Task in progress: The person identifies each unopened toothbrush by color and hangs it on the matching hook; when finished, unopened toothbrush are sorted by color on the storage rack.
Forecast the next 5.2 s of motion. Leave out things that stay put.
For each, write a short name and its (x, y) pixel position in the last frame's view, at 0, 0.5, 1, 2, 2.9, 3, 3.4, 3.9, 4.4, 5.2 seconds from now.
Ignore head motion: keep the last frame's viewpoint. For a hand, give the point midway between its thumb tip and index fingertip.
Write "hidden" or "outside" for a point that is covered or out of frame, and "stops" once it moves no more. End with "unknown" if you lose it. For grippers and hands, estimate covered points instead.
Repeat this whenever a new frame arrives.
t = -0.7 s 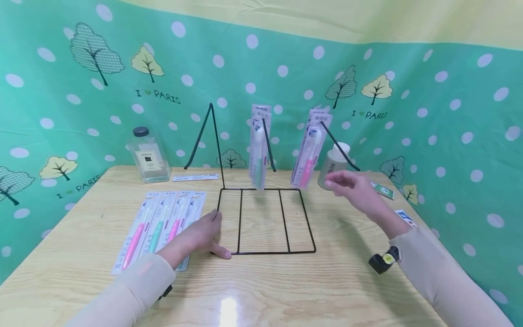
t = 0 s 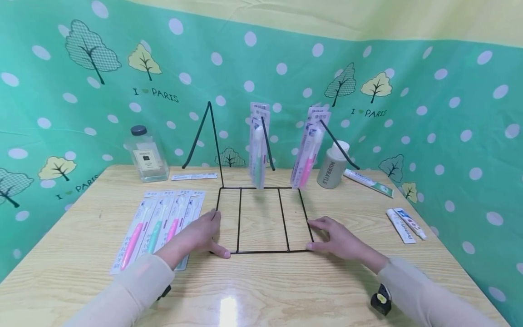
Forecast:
packaged pink toothbrush: (135, 233) (135, 233) (135, 233) (135, 233) (136, 234) (136, 234) (129, 233) (154, 212) (238, 210) (332, 215)

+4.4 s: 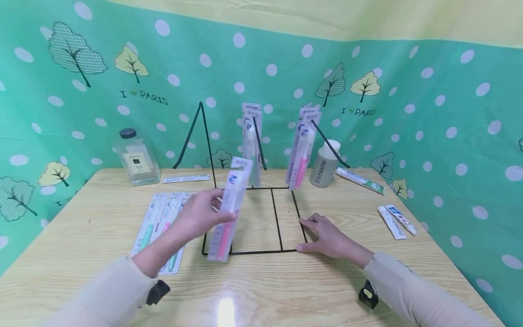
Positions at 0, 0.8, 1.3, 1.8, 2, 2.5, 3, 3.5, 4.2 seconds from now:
packaged pink toothbrush: (230, 210) (322, 211) (321, 199) (310, 170) (309, 166) (306, 159) stops
left hand: (228, 209) (317, 224) (320, 204) (309, 174) (309, 168) (305, 163) (302, 157) (301, 158) (267, 189)

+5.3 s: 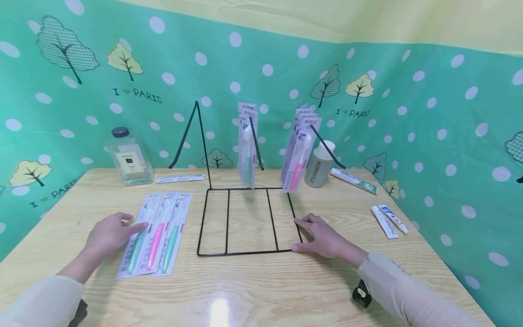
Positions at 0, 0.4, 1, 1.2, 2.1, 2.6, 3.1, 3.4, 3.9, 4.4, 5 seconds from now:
packaged green toothbrush: (141, 236) (140, 236) (138, 234) (136, 232) (191, 210) (230, 212) (256, 209) (256, 201) (252, 189) (250, 166) (249, 157)
left hand: (132, 223) (133, 230) (138, 230) (138, 228) (191, 209) (230, 218) (252, 222) (256, 213) (253, 198) (249, 171) (245, 160)

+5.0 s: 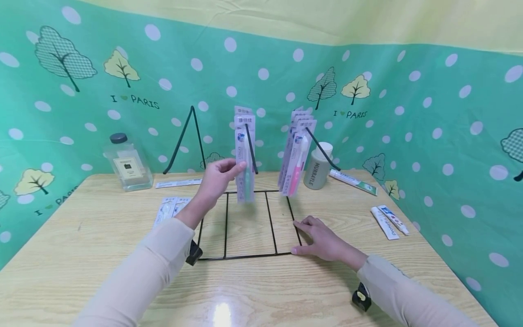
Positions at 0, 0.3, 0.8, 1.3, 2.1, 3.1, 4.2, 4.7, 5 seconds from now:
packaged pink toothbrush: (164, 213) (164, 213) (164, 213) (164, 213) (164, 213) (164, 213) (161, 219) (159, 222) (193, 222)
left hand: (241, 163) (238, 160) (238, 158) (238, 165) (188, 189) (155, 238) unknown

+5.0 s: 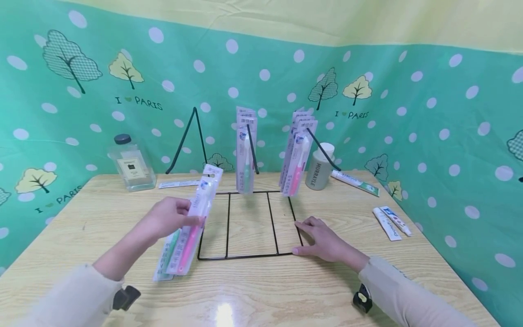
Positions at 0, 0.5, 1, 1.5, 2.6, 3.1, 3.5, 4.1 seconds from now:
packaged pink toothbrush: (195, 221) (256, 214) (313, 209) (324, 199) (305, 169) (300, 164) stops
left hand: (195, 220) (255, 222) (303, 223) (319, 214) (305, 174) (298, 175) (282, 184) (218, 202)

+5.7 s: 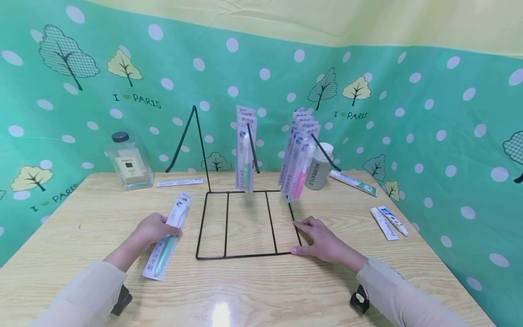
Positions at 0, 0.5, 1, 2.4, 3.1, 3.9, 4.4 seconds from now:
packaged green toothbrush: (168, 236) (172, 230) (206, 231) (265, 201) (255, 171) (249, 161) (247, 160)
left hand: (168, 234) (174, 225) (206, 232) (248, 205) (246, 174) (246, 167) (242, 174)

